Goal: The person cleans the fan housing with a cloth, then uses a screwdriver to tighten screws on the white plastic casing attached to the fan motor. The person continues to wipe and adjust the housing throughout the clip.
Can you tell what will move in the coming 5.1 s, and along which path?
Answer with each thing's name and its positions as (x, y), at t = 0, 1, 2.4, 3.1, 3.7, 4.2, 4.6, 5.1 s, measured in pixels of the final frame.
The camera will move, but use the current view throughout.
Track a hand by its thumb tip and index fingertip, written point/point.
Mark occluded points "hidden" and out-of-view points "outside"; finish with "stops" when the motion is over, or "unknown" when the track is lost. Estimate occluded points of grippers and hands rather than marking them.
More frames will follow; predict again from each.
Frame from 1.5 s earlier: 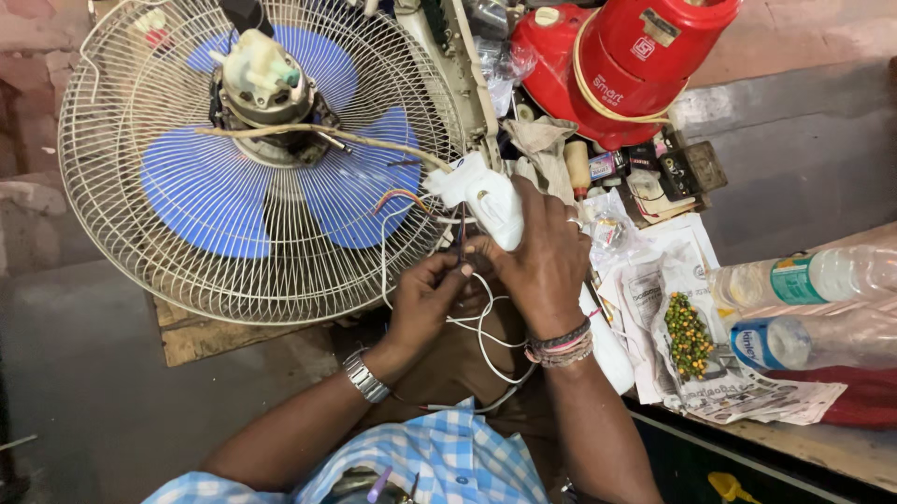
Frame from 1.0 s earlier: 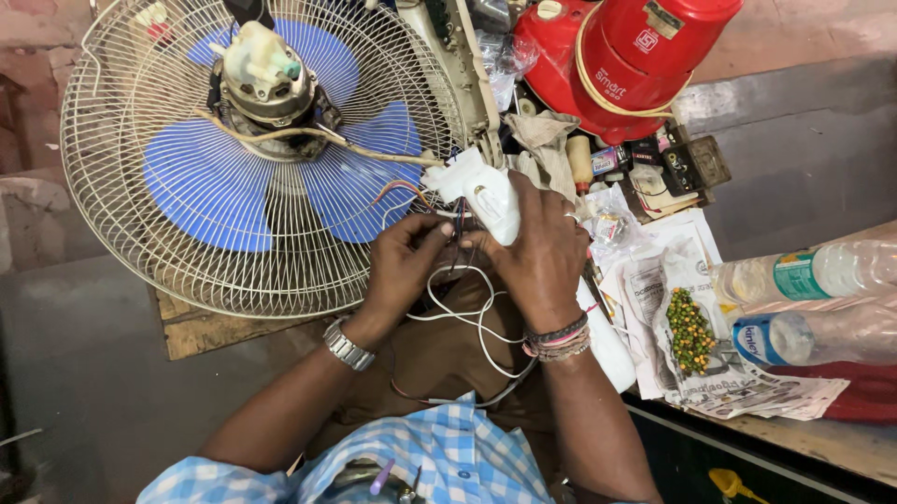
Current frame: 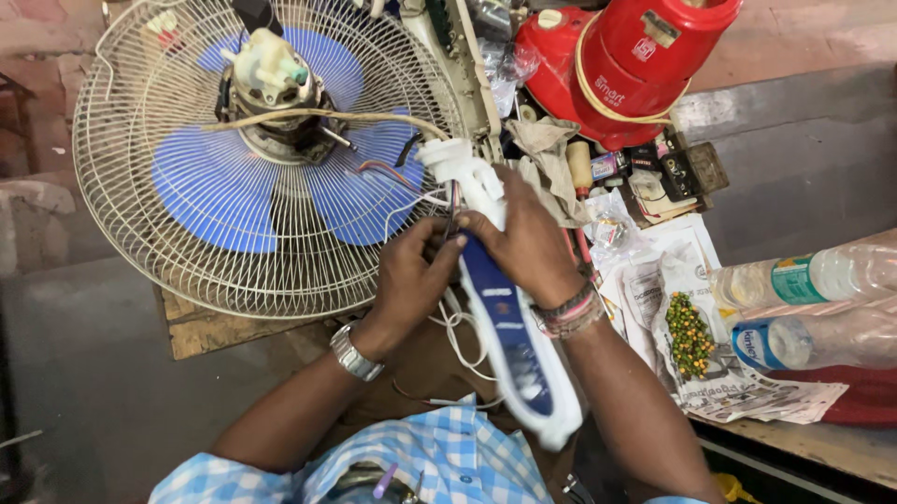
white plastic fan housing with blue panel: (505, 301) (479, 312) (465, 316) (466, 316) (466, 316) (467, 320) (473, 322) (468, 299)
beige sleeved wire bundle: (343, 116) (345, 112) (308, 124) (311, 134) (314, 138) (316, 141) (314, 140) (312, 154)
left hand: (462, 242)/(457, 235) (436, 250)/(431, 194) (402, 147)/(399, 162) (394, 149)/(402, 164) (369, 171)/(382, 165) (382, 191)/(368, 178) (398, 279)/(394, 272) (424, 284)/(408, 273)
right hand: (462, 219)/(500, 167) (470, 233)/(462, 215) (442, 235)/(438, 221) (444, 239)/(445, 232) (458, 243)/(455, 244) (453, 245)/(452, 248) (486, 229)/(476, 231) (419, 345)/(409, 324)

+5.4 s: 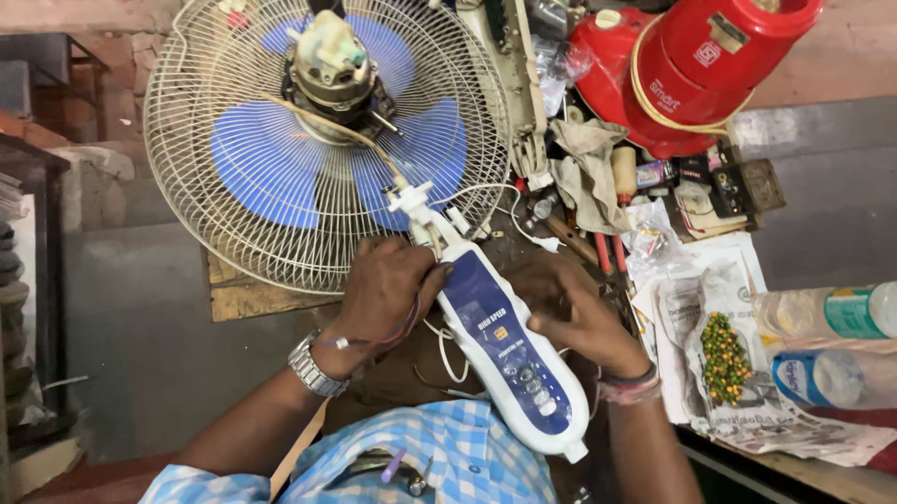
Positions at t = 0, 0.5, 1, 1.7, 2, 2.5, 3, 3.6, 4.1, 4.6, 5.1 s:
white plastic fan housing with blue panel: (499, 333) (507, 313) (500, 320) (551, 262) (536, 249) (561, 228) (548, 217) (556, 214) (543, 212) (534, 208) (506, 191)
beige sleeved wire bundle: (350, 134) (345, 126) (342, 145) (348, 124) (344, 120) (346, 119) (333, 115) stops
left hand: (447, 271)/(431, 274) (443, 263)/(430, 266) (436, 288)/(433, 287) (472, 254)/(467, 259) (467, 262)/(460, 266) (471, 252)/(462, 245) (465, 236)/(463, 234) (433, 229)/(421, 201) (300, 34)/(327, 68) (313, 36)/(322, 73) (308, 45)/(335, 65)
right hand: (527, 322)/(524, 259) (514, 327)/(536, 260) (519, 354)/(541, 272) (544, 330)/(553, 227) (528, 313)/(533, 223) (564, 292)/(555, 191) (559, 271)/(547, 178) (567, 272)/(544, 183) (552, 268)/(540, 183) (545, 262)/(528, 181) (490, 226)/(477, 132)

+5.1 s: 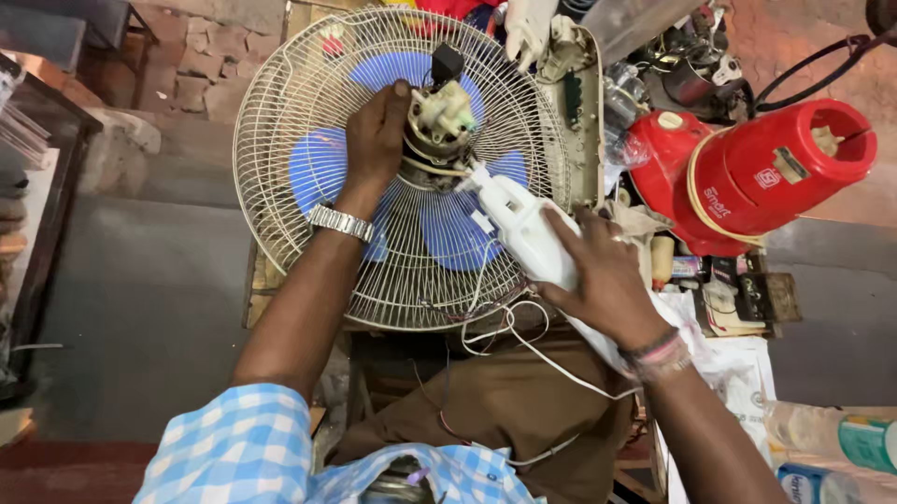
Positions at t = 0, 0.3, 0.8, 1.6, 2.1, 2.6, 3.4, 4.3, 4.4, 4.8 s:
white plastic fan housing with blue panel: (558, 259) (580, 281) (580, 281) (580, 281) (580, 281) (580, 281) (580, 281) (537, 320) stops
beige sleeved wire bundle: (428, 168) (428, 168) (428, 168) (418, 160) (409, 153) (426, 141) (409, 151) (402, 157) (399, 159) (396, 167)
left hand: (404, 88)/(417, 107) (404, 99)/(394, 68) (465, 258)/(450, 254) (364, 147)/(359, 120) (359, 138)/(352, 105) (366, 123)/(362, 135) (416, 156)/(352, 111) (385, 125)/(348, 96) (391, 133)/(338, 99) (403, 159)/(325, 123)
right hand: (537, 289)/(547, 201) (630, 339)/(701, 294) (489, 377)/(496, 361) (495, 373)/(498, 361) (495, 374)/(497, 364) (494, 375)/(496, 363) (494, 372)/(500, 358) (625, 444)/(637, 390) (621, 465)/(641, 409) (628, 440)/(642, 405)

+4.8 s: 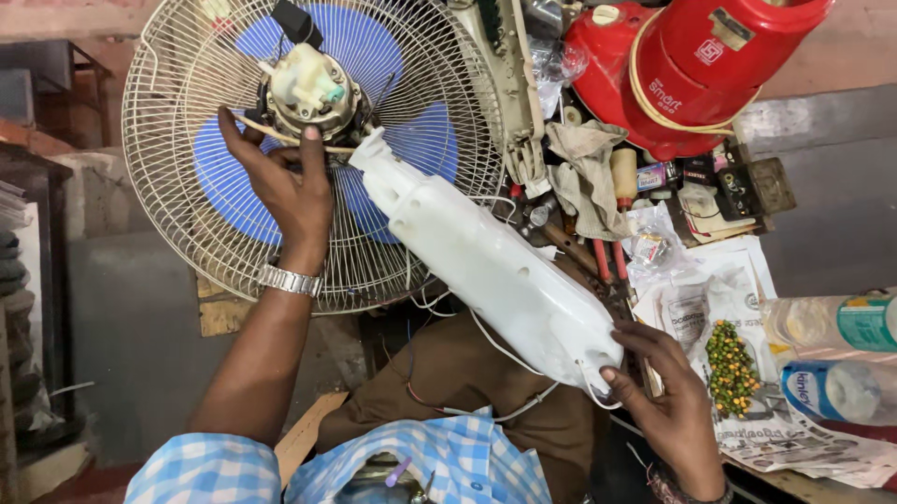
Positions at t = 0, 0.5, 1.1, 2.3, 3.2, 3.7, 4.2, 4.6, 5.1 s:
white plastic fan housing with blue panel: (488, 269) (489, 261) (489, 261) (493, 267) (514, 194) (516, 199) (516, 199) (516, 199) (497, 203)
fan head with wire cage and blue blades: (313, 140) (305, 140) (300, 134) (315, 142) (294, 129) (303, 126) stops
beige sleeved wire bundle: (290, 140) (289, 142) (288, 144) (307, 152) (303, 124) (301, 121) (307, 127) stops
left hand: (313, 130)/(220, 111) (282, 143)/(207, 127) (285, 144)/(210, 132) (289, 147)/(221, 125) (298, 126)/(232, 84) (303, 110)/(220, 83) (355, 205)/(329, 175) (486, 286)/(488, 249) (457, 236)/(506, 140)
right hand: (605, 371)/(615, 332) outside (688, 357)/(732, 338) (592, 369)/(630, 307) (657, 216)/(627, 216) (644, 328)/(652, 308) (570, 341)/(606, 326) (609, 303)/(626, 286) (551, 255)/(572, 259)

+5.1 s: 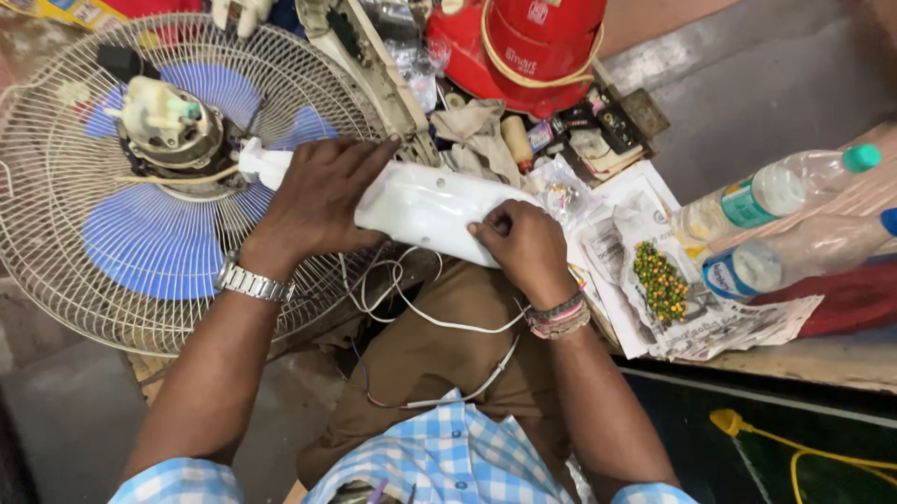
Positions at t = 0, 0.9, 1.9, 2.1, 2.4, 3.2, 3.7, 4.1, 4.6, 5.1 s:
clear plastic wrap: hidden (547, 279) (525, 277) (525, 288) (532, 291) (370, 82) (394, 278) (570, 405) (587, 489) hidden
left hand: (378, 241)/(390, 139) (377, 237)/(395, 139) (474, 175)/(481, 166) (478, 175)/(482, 165) (503, 187)/(489, 178) (289, 104)/(281, 100) (430, 379)/(434, 364) (419, 338)/(429, 310) (399, 311)/(395, 298) (428, 353)/(433, 323)
right hand: (472, 232)/(494, 229) (540, 327)/(543, 323) (443, 307)/(476, 282) (419, 313)/(451, 310) (454, 328)/(461, 318) (492, 308)/(502, 284) (417, 386)/(430, 304) (582, 443)/(583, 443) (570, 422)/(591, 430) (497, 164)/(503, 138)

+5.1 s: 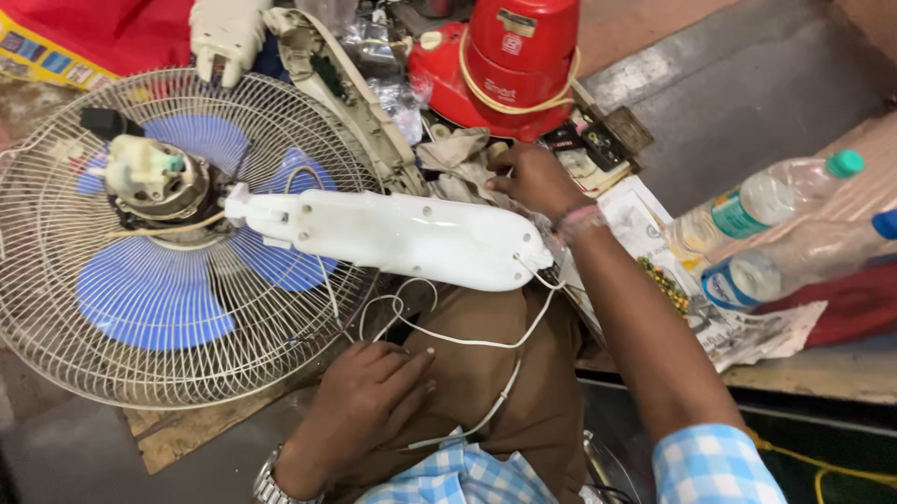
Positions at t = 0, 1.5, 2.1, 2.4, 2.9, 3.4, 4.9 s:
white plastic fan housing with blue panel: (392, 234) (392, 222) (387, 227) (387, 234) (395, 231) (399, 230) (374, 225)
beige cleaning cloth: (465, 165) (194, 295) (313, 225) (424, 240) (472, 256) (333, 204) (465, 251)
left hand: (427, 388)/(429, 357) (348, 265)/(337, 242) (385, 220)/(355, 212) (495, 247)/(464, 214) (502, 303)/(506, 248) (341, 202)/(301, 160) (497, 281)/(506, 232)
right hand: (487, 189)/(490, 164) (547, 206)/(530, 200) (551, 208)/(511, 213) (552, 210)/(510, 215) (560, 208)/(514, 208) (553, 206)/(517, 211) (537, 198)/(522, 193)

